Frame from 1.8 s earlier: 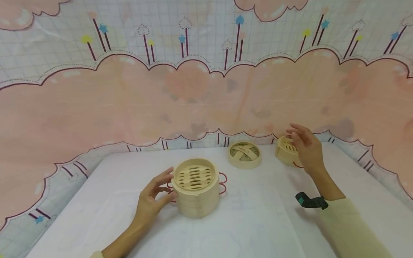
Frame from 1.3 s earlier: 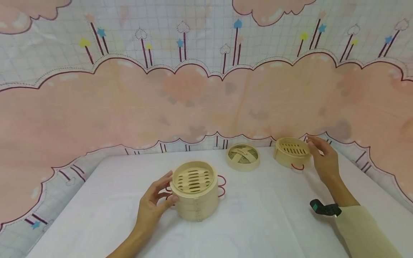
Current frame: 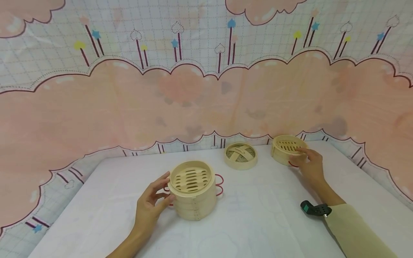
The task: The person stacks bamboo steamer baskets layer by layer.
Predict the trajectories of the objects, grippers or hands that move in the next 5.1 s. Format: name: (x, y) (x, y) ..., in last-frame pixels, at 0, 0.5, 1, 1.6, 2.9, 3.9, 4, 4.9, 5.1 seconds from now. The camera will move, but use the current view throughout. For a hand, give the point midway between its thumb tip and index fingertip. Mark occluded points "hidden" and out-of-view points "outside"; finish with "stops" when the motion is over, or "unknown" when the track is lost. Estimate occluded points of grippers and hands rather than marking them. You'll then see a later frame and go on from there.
bamboo steamer basket with red handles: (288, 150) (289, 150) (289, 150) (287, 152) (285, 153) (285, 153) (284, 153) (275, 144) (272, 143)
right hand: (290, 153) (288, 154) (289, 155) (289, 156) (286, 157) (286, 157) (286, 156) (280, 148) (278, 147)

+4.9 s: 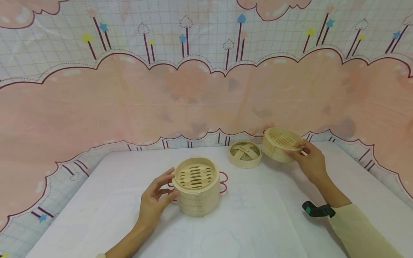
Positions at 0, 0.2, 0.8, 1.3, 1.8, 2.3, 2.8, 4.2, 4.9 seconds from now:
bamboo steamer basket with red handles: (281, 144) (279, 143) (267, 142) (259, 142) (246, 139) (231, 141) (213, 150) (199, 161) (195, 166)
right hand: (286, 148) (284, 148) (275, 148) (268, 150) (258, 146) (243, 147) (227, 154) (213, 162) (210, 167)

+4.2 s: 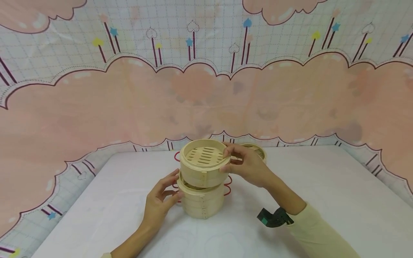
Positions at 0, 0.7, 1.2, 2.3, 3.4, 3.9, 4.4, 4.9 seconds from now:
bamboo steamer basket with red handles: (205, 162) (201, 167) stops
right hand: (219, 164) (215, 168) (215, 169) (212, 170) (212, 167) (213, 166) (213, 166) (217, 163)

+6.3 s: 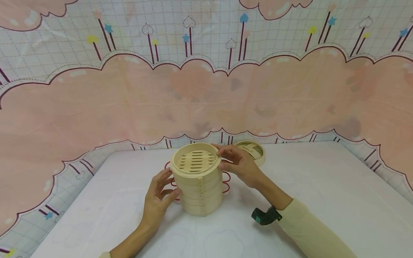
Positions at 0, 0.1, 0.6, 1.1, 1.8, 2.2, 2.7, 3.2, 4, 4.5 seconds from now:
right hand: (214, 162) (213, 162) (215, 161) (215, 161) (215, 163) (215, 163) (220, 153) (236, 143) (250, 141) (255, 145)

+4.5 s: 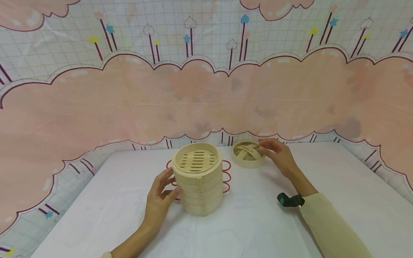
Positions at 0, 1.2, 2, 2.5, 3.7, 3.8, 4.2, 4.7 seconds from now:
right hand: (255, 146) (255, 158) (251, 158) stops

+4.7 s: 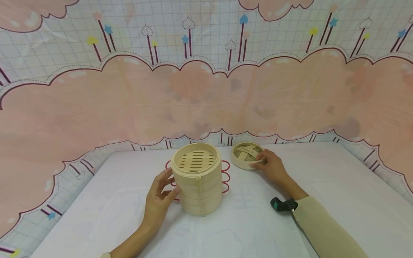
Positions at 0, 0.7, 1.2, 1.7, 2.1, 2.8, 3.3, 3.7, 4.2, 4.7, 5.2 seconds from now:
woven bamboo steamer lid: (248, 156) (249, 142) (243, 134) (234, 132) (226, 135) (211, 137) (201, 148) (199, 150) (197, 153) (195, 153) (193, 156)
right hand: (250, 163) (255, 149) (251, 142) (245, 141) (238, 144) (226, 144) (218, 154) (216, 155) (214, 157) (212, 158) (210, 160)

